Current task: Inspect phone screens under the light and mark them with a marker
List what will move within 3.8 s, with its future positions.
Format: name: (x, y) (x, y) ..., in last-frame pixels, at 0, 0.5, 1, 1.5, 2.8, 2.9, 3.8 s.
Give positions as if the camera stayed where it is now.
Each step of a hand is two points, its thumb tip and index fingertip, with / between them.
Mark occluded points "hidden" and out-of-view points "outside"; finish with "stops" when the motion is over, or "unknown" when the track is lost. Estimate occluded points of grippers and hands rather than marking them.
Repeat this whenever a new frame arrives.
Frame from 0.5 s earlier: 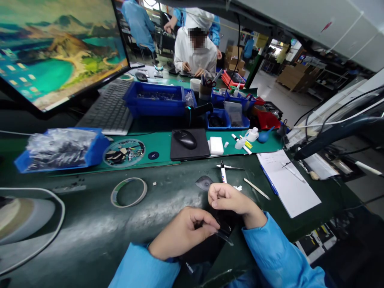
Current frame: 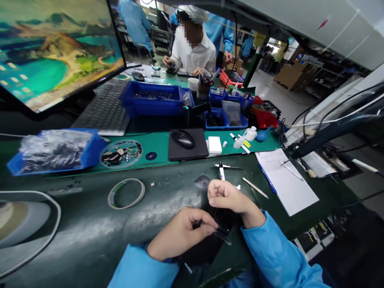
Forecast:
black phone screen with clear film: (209, 238) (209, 238) (209, 241) (209, 240) (210, 235) (209, 234) (203, 219)
left hand: (215, 228)/(219, 231) (213, 228)/(218, 232) (215, 230)/(219, 233) (216, 230)/(220, 232) (215, 227)/(218, 229) (215, 226)/(218, 229) (206, 210)/(207, 209)
right hand: (207, 204)/(216, 198) (206, 205)/(214, 199) (206, 209)/(213, 204) (205, 211)/(213, 204) (219, 172)/(220, 188) (218, 173)/(215, 185) (222, 171)/(221, 187)

